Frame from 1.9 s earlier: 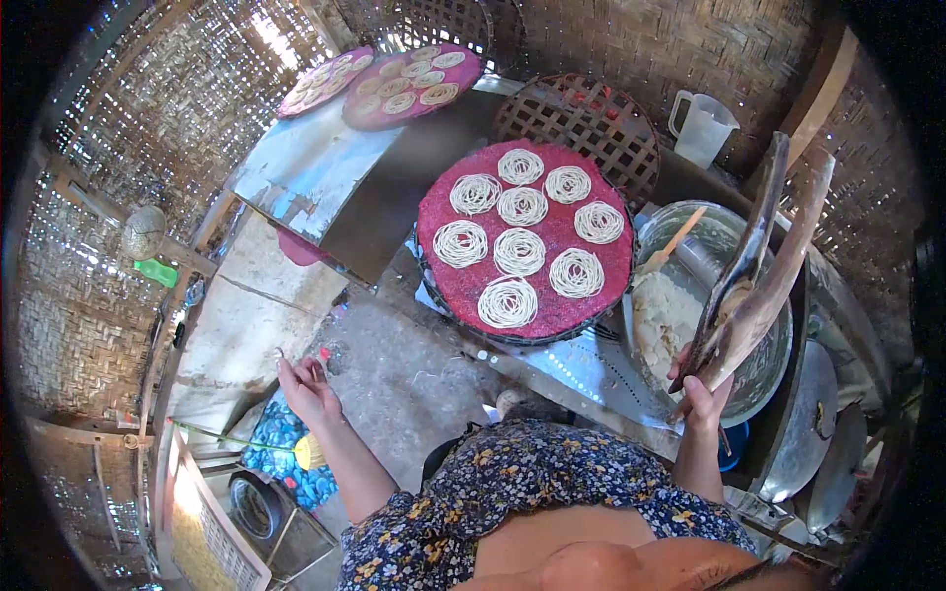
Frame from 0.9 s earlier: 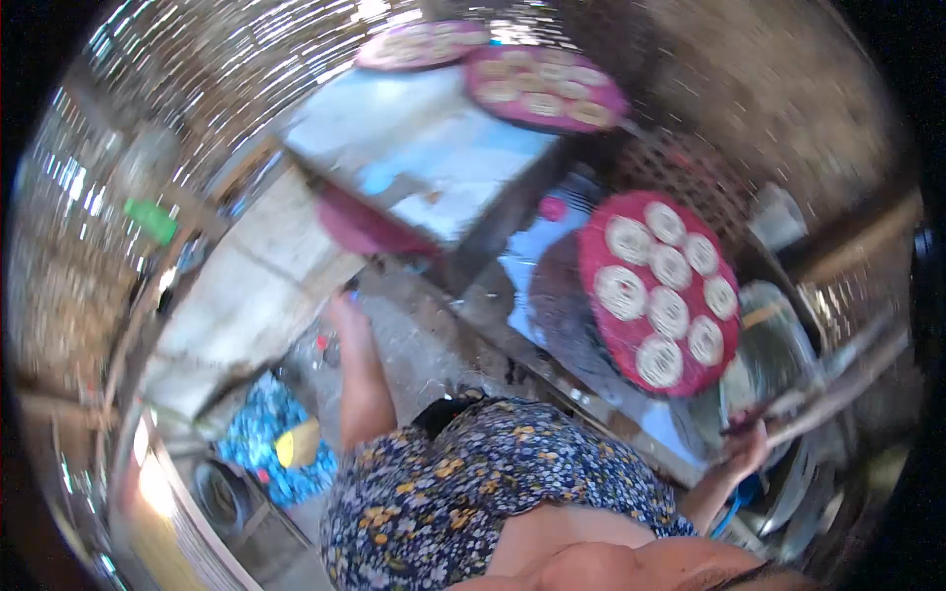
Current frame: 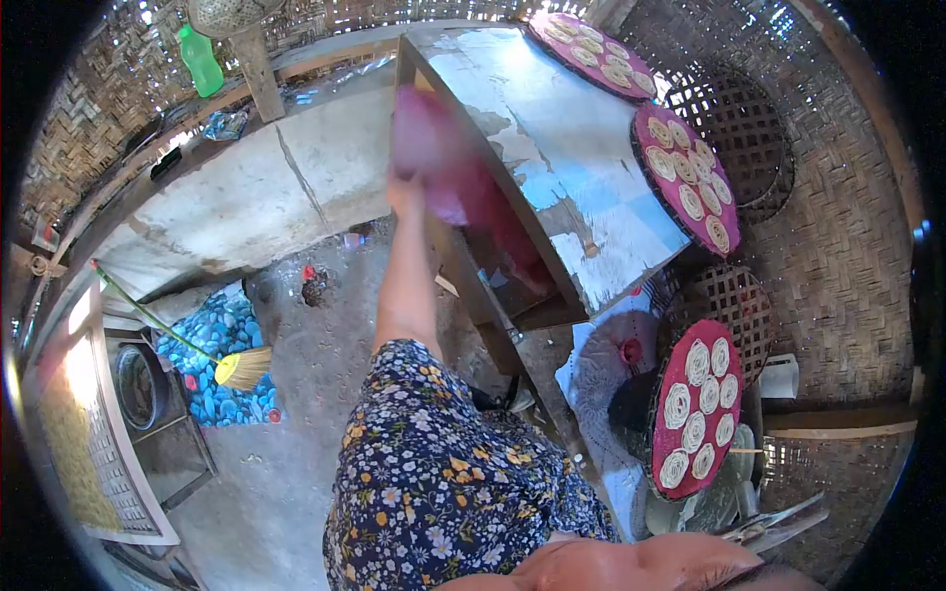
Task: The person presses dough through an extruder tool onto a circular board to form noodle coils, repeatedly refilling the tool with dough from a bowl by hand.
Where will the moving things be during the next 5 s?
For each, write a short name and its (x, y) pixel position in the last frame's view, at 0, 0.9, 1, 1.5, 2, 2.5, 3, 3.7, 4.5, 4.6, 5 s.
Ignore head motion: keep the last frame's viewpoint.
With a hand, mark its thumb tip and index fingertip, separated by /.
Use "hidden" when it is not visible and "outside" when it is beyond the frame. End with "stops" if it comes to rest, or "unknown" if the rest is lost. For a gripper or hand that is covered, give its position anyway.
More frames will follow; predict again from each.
wooden press half with white plunger: (783, 532) (741, 518) (752, 522) (738, 558) (733, 548) (742, 512) (744, 516) (732, 486) (730, 475) (741, 473) (742, 488)
wooden press half with metal cylinder: (769, 522) (731, 501) (746, 504) (738, 543) (732, 536) (738, 502) (739, 504) (725, 474) (722, 463) (731, 462) (736, 473)
round pink mesh sheet: (440, 160) (492, 215) (592, 251) (790, 416) (738, 404) (703, 409) (696, 407) stops
left hand: (420, 175)/(396, 158) (457, 107)/(446, 80) (584, 106)/(586, 71) (871, 402)/(878, 388) (732, 364)/(734, 340) (679, 387)/(683, 350) (662, 380)/(674, 352) (772, 387)/(756, 363) (756, 356)/(771, 370) (767, 347)/(785, 363) (777, 358)/(797, 378)
right hand: (705, 517)/(706, 506) (695, 523)/(694, 513) (696, 536)/(697, 523) (699, 563)/(699, 549) (703, 556)/(701, 548) (709, 531)/(710, 522) (705, 539)/(706, 528) (705, 535)/(700, 513) (722, 506)/(699, 516) (732, 505)/(712, 512) (722, 524)/(720, 506)

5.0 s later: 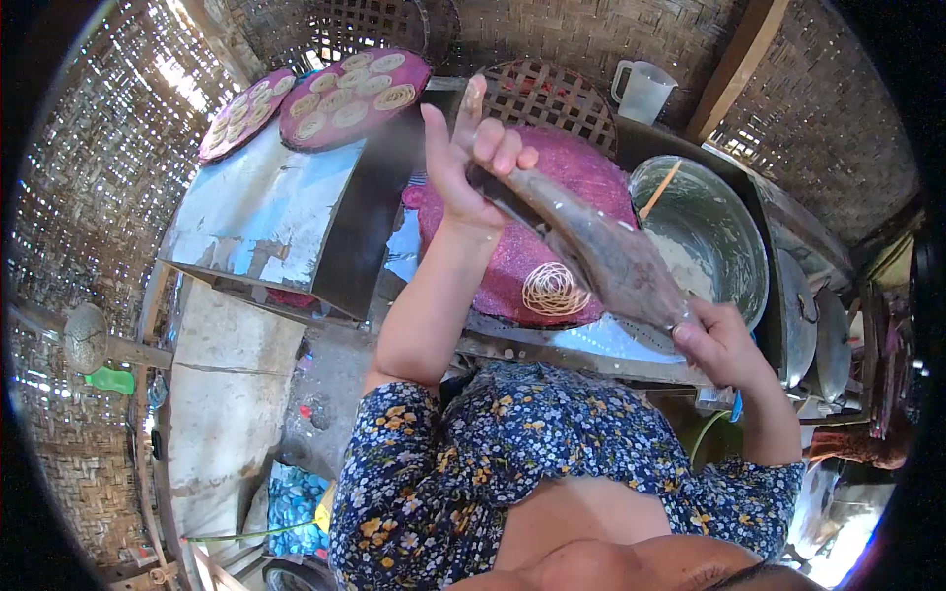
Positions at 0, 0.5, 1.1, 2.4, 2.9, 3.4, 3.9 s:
wooden press half with white plunger: (621, 266) (618, 284) (628, 275) (560, 111) (575, 131) (584, 147) (575, 133)
wooden press half with metal cylinder: (572, 263) (567, 268) (578, 248) (622, 170) (628, 185) (631, 197) (616, 188)
left hand: (412, 114)/(469, 79) (415, 121)/(477, 89) (603, 243)/(607, 249) (613, 130)/(645, 122) (624, 160)/(651, 152) (621, 166)/(649, 156) (609, 150)/(633, 135)
right hand: (674, 333)/(662, 303) (667, 350)/(657, 318) (677, 351)/(672, 327) (645, 274)/(685, 218) (643, 246)/(668, 212) (658, 234)/(659, 209) (662, 330)/(688, 275)

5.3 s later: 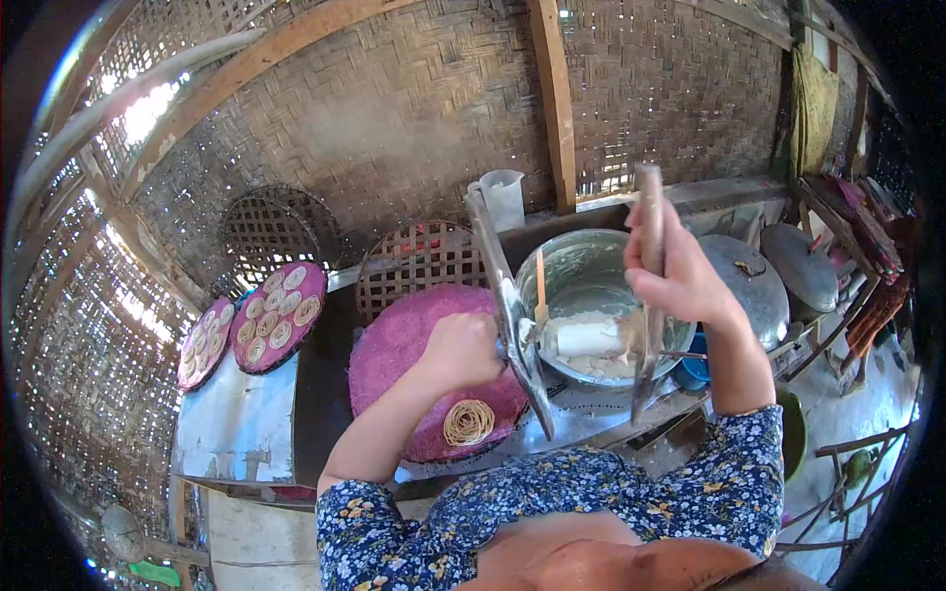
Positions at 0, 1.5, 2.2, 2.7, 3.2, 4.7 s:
wooden press half with white plunger: (647, 318) (489, 332) (502, 369) (559, 371) (549, 369) (544, 344)
wooden press half with metal cylinder: (514, 328) (344, 328) (382, 342) (546, 289) (536, 285) (509, 266)
spoon with brown handle: (683, 355) (661, 324) (638, 350) (643, 277) (636, 259) (617, 297)
left hand: (493, 354)/(487, 342) (372, 334)/(375, 287) (420, 339)/(412, 316) (566, 326)/(557, 284) (563, 298)/(548, 276) (521, 267)/(526, 258)
right hand: (635, 272)/(635, 221) (641, 329)/(639, 326) (612, 354)/(615, 352) (666, 280)/(649, 279) (592, 292)/(582, 282) (596, 300)/(602, 289)

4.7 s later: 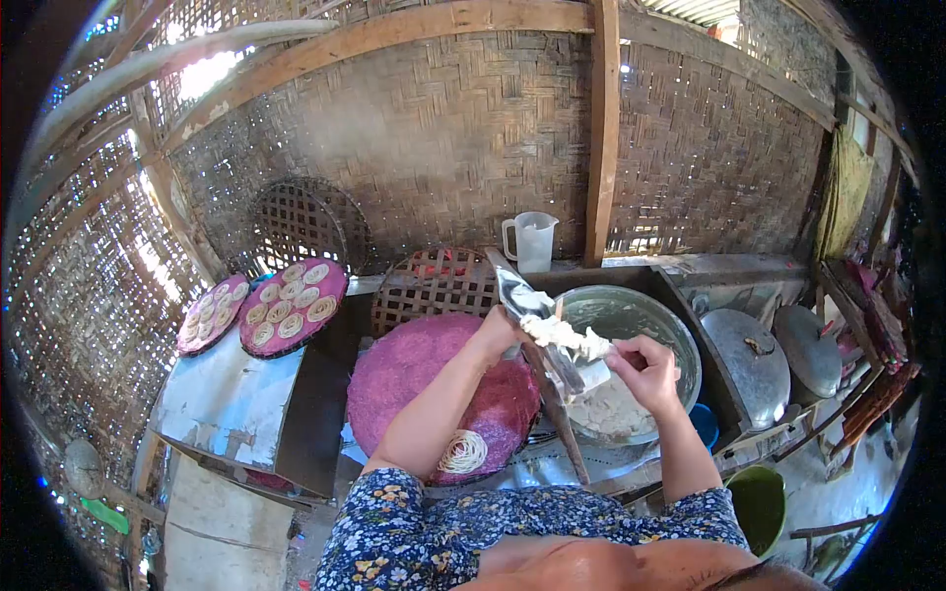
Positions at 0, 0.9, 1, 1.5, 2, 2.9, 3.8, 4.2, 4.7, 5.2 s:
wooden press half with white plunger: (550, 392) (512, 392) (503, 398) (400, 340) (394, 359) (389, 377) (355, 390) (366, 408) (441, 411) (457, 374)
wooden press half with metal cylinder: (532, 310) (397, 311) (394, 320) (387, 383) (392, 381) (371, 406) (335, 407) (341, 422) (394, 423) (417, 381)
spoon with brown handle: (628, 359) (653, 417) stops
left hand: (543, 314)/(549, 306) (451, 337)/(435, 299) (433, 340)/(439, 296) (400, 403)/(398, 379) (414, 407)/(401, 361) (276, 342)/(296, 328) (229, 368)/(245, 361) (237, 378)/(258, 380) (416, 394)/(445, 408) (408, 416)/(409, 412)
right hand: (609, 360)/(616, 349) (605, 367)/(510, 388) (582, 367)/(488, 403) (426, 406)/(397, 325) (416, 426)/(401, 350) (466, 402)/(455, 414) (476, 438)/(465, 406) (491, 457)/(470, 429) (508, 450)/(483, 418) (511, 424)/(494, 396)

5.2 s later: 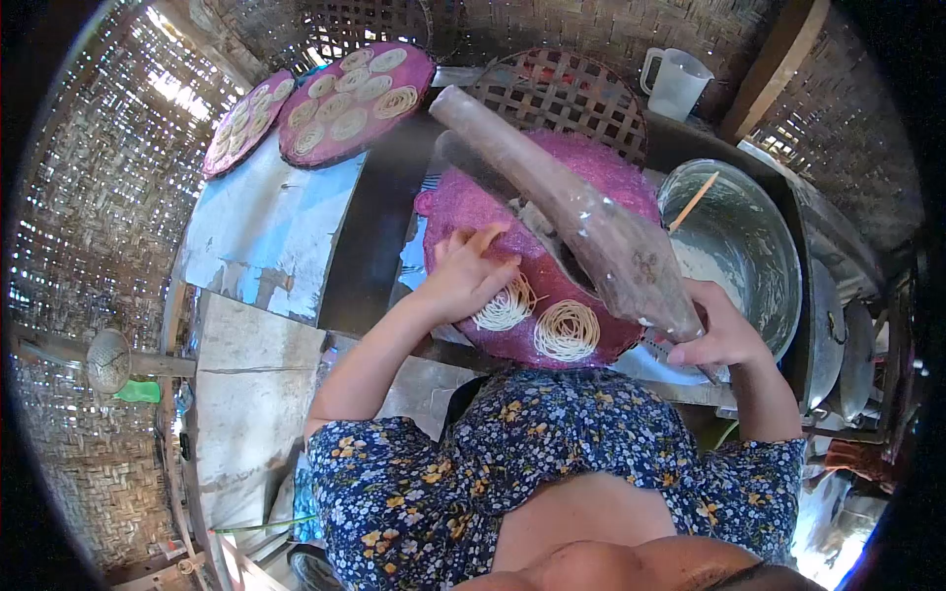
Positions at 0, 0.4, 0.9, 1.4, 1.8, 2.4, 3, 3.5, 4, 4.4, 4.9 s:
wooden press half with white plunger: (613, 251) (607, 255) (604, 232) (619, 255) (611, 250) (642, 251) (690, 216) (693, 262) (697, 274) (705, 289) (698, 296)
wooden press half with metal cylinder: (550, 244) (542, 271) (564, 258) (562, 270) (545, 259) (577, 238) (639, 206) (647, 273) (654, 273) (658, 276) (642, 273)
left hand: (512, 276)/(508, 264) (323, 105)/(444, 37) (402, 112)/(451, 121) (363, 108)/(412, 126) (325, 98)/(370, 124) (582, 166)/(610, 191) (575, 251)/(571, 226) (474, 60)/(580, 44) (515, 99)/(582, 85) (497, 89)/(587, 72) (484, 88)/(585, 73)
right hand: (676, 363)/(649, 297) (683, 358)/(636, 325) (665, 298)/(641, 309) (687, 346)/(665, 312) (671, 342)/(650, 287) (693, 345)/(684, 291) (715, 307)/(699, 277) (735, 312)/(695, 353) (735, 329)/(725, 350) (740, 354)/(724, 336) (724, 365)/(716, 328)

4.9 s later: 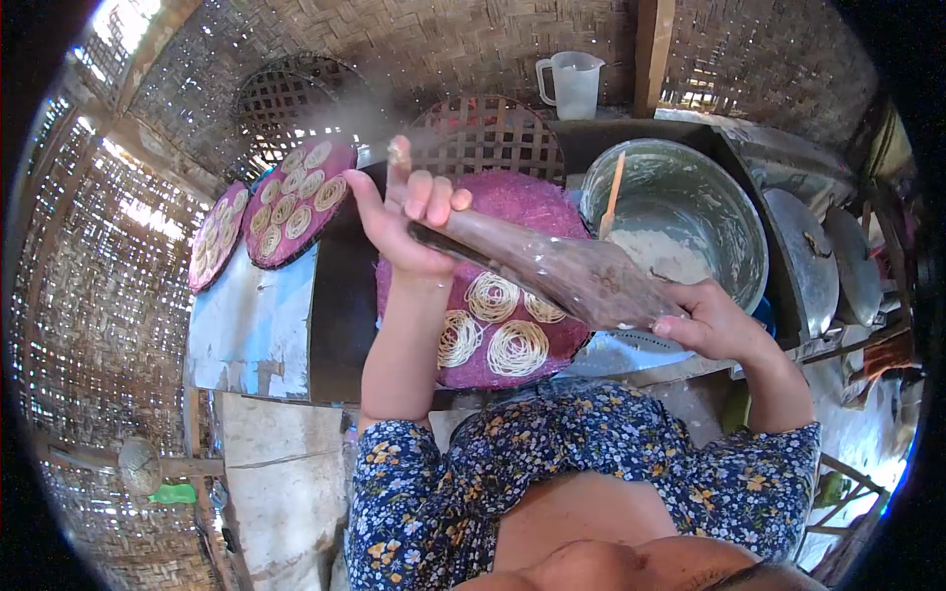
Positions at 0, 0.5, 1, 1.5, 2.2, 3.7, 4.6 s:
wooden press half with white plunger: (584, 278) (610, 262) (629, 222) (607, 213) (306, 393) (458, 268) (541, 274)
wooden press half with metal cylinder: (517, 278) (539, 252) (585, 224) (565, 226) (347, 399) (428, 288) (521, 305)
left hand: (342, 179)/(403, 136) (559, 193)/(589, 220) (574, 248)/(571, 246) (532, 277)/(507, 210) (333, 366)/(321, 343) (442, 298)/(423, 284) (375, 186)/(413, 153)
right hand: (656, 333)/(647, 300) (672, 324)/(676, 306) (681, 287)/(680, 287) (661, 283)/(650, 288) (603, 250)/(599, 260) (606, 364)/(609, 364) (602, 297)/(607, 338)

